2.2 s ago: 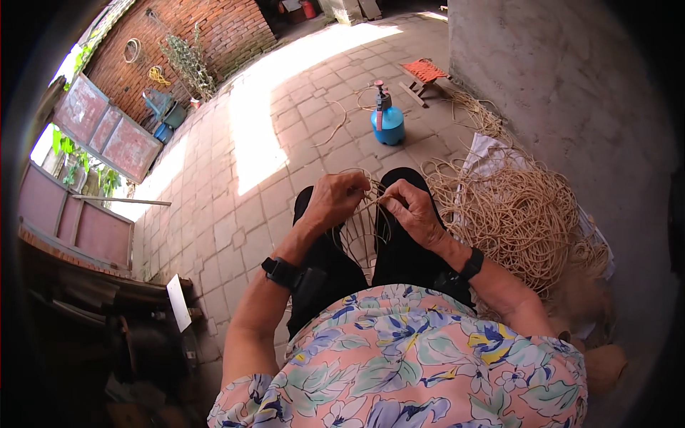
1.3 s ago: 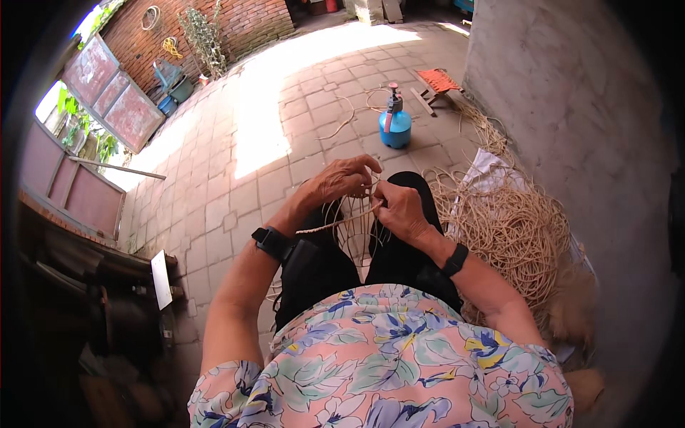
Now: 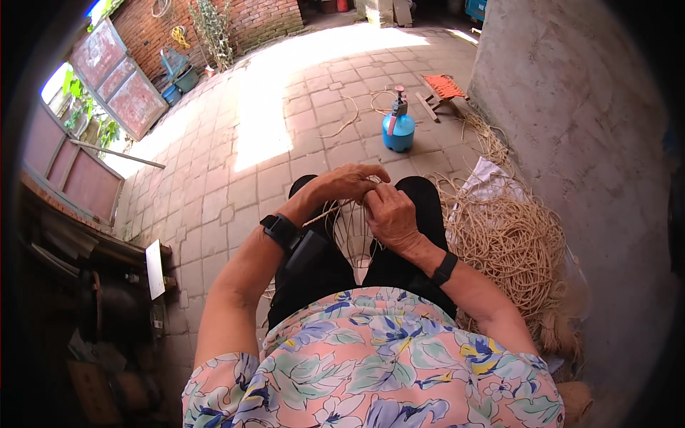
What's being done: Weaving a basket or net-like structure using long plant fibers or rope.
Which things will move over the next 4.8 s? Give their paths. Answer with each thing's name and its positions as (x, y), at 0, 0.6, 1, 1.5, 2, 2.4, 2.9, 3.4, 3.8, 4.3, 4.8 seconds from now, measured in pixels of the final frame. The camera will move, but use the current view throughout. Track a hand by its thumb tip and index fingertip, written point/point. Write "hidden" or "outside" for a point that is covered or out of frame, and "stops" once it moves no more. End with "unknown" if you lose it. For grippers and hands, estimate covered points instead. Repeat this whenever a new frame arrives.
twisted straw cord strand: (334, 210) (327, 219) (344, 209) (363, 180) (340, 198) (343, 204) (355, 209) (362, 205) (365, 203) (379, 201) (374, 203)
left hand: (375, 187)/(385, 182) (329, 167)/(332, 162) (341, 200)/(343, 194) (361, 170)/(353, 177) (326, 184)/(330, 190) (326, 193)/(328, 200) (326, 197)/(328, 201) (332, 192)/(332, 199) stops
right hand: (370, 207)/(371, 201) (381, 214)/(383, 209) (377, 214)/(378, 206) (370, 184)/(369, 181) (351, 205)/(352, 194) (354, 203)/(367, 207) (372, 210)/(380, 211) (384, 204)/(392, 207) (385, 201)/(395, 203) (403, 198)/(414, 206) (396, 206)/(407, 207)

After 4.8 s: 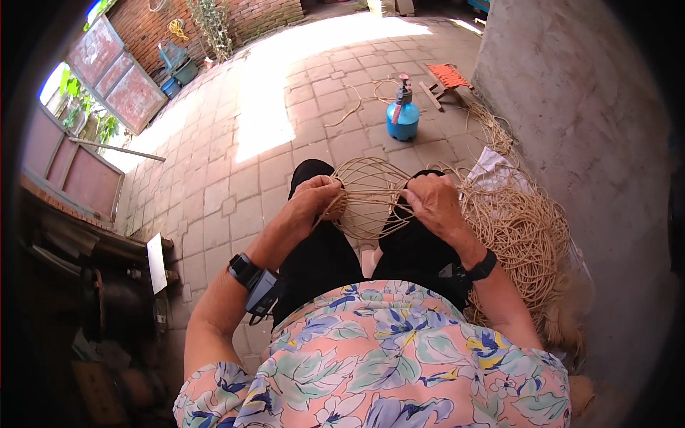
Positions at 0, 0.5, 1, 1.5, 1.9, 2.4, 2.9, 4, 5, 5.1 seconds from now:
partly woven wire basket frame: (368, 197) (368, 197) (365, 198) (369, 197) (369, 199) (365, 200) (363, 197) (375, 210) (366, 217) (365, 218)
twisted straw cord strand: (382, 193) (370, 193) (364, 197) (429, 186) (413, 190) (430, 190) (422, 196) (414, 248) (406, 247) (406, 254)
left hand: (339, 180)/(336, 187) (339, 179)/(337, 187) (339, 180)/(339, 187) (339, 180)/(337, 187) (338, 181)/(335, 189) (340, 181)/(339, 190) (334, 193)/(335, 191) (385, 191)/(380, 183) (367, 195)/(366, 196) (374, 184)/(375, 185)
right hand: (405, 195)/(416, 197) (387, 197)/(389, 196) (375, 200)/(380, 201) (478, 181)/(481, 184) (445, 183)/(446, 181) (370, 197)/(375, 198) (549, 222)/(549, 231) (397, 187)/(401, 186) (380, 203)/(387, 199) (382, 201)/(390, 195)

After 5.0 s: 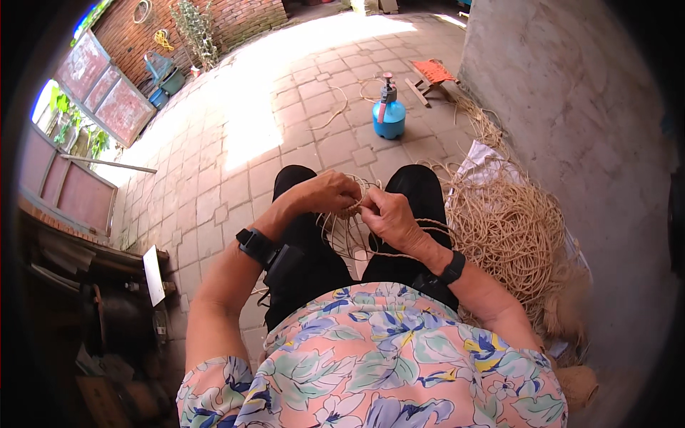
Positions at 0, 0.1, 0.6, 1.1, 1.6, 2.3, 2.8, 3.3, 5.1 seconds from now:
partly woven wire basket frame: (352, 220) (352, 221) (361, 216) (355, 208) (355, 208) (358, 210) (361, 207) (358, 209) (366, 209)
twisted straw cord strand: (394, 248) (394, 255) (424, 144) (336, 110) (443, 110) (381, 156) (395, 189) (373, 184) (377, 185)
left hand: (351, 198)/(350, 199) (357, 187)/(359, 187) (398, 187)/(406, 164) (283, 124)/(295, 122) (397, 117)/(403, 114) (361, 187)/(359, 182) (357, 172)/(360, 172) (360, 182)/(363, 180) (365, 186)/(368, 175)
right hand: (364, 205)/(371, 201) (366, 203)/(373, 197) (475, 115)/(449, 123) (515, 157)/(512, 164) (379, 164)/(376, 175) (374, 144)/(366, 160) (409, 163)/(403, 163) (370, 188)/(371, 188) (382, 184)/(392, 181)

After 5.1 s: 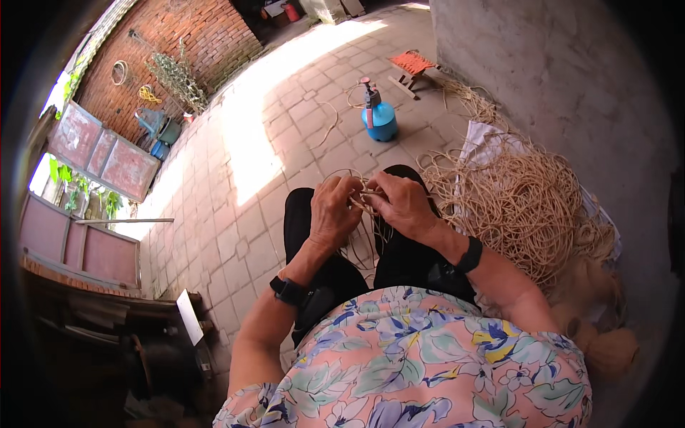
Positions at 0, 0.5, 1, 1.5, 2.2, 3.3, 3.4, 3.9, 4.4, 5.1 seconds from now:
partly woven wire basket frame: (363, 219) (357, 221) (357, 221) (360, 220) (348, 223) (350, 216) (350, 216) (348, 217) (348, 223) (350, 226)
twisted straw cord strand: (366, 195) (357, 189) (356, 190) (379, 212) (397, 180) (372, 183) (371, 185) (379, 173) (378, 218) (396, 223)
left hand: (357, 198)/(357, 187) (351, 198)/(349, 183) (351, 196)/(349, 180) (345, 200)/(351, 179) (338, 203)/(348, 189) (359, 180)/(361, 175) (361, 181)/(364, 174) (358, 180)/(364, 169) (343, 190)/(346, 174) (348, 214)/(344, 206)
right hand: (370, 193)/(378, 188) (361, 196)/(368, 192) (359, 192)/(366, 187) (389, 231)/(391, 226) (356, 203)/(359, 201) (378, 207)/(380, 200) (377, 207)/(379, 199) (358, 198)/(361, 192) (402, 230)/(403, 225) (428, 225)/(434, 226)

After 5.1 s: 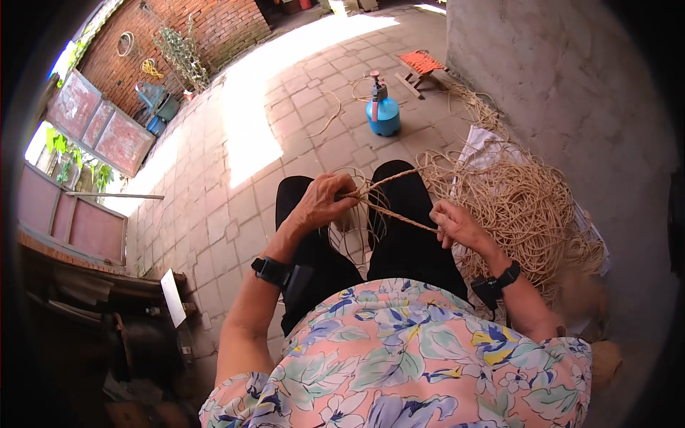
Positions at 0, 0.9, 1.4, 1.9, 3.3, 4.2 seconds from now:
partly woven wire basket frame: (354, 214) (320, 218) (312, 231) (303, 240) (310, 220) (311, 222)
twisted straw cord strand: (398, 216) (353, 174) (340, 180) (314, 180) (329, 185) (337, 191)
left hand: (353, 202)/(349, 195) (315, 192)/(312, 190) (309, 200)/(304, 199) (288, 204)/(284, 202) (303, 185)/(299, 181) (301, 187)/(297, 184)
right hand: (430, 221)/(434, 223) (340, 205)/(339, 196) (331, 209)/(328, 204) (325, 212)/(320, 203) (338, 204)/(345, 197) (357, 198)/(360, 196)

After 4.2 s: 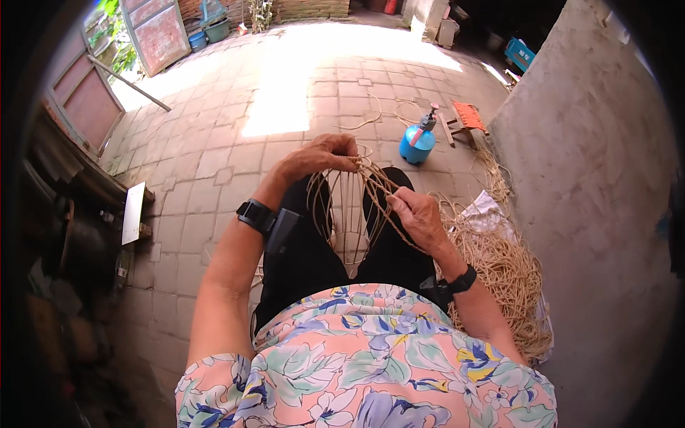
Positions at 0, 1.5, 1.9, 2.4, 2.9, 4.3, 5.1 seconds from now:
partly woven wire basket frame: (346, 205) (346, 203) (352, 204) (351, 203) (353, 203) (361, 199) (359, 199)
twisted straw cord strand: (383, 189) (402, 237) (379, 212) (380, 213) (394, 197) (410, 178) (411, 158)
left hand: (355, 168)/(351, 163) (355, 160)/(362, 154) (361, 165)/(358, 158) (354, 168)/(358, 161) (355, 169)/(359, 163) (363, 171)/(364, 165) (369, 164)/(363, 160)
right hand: (396, 205)/(398, 204) (470, 249)/(475, 245) (387, 238)/(386, 239) (394, 239)/(391, 243) (417, 219)/(407, 221) (441, 183)/(440, 184) (436, 158)/(436, 160)

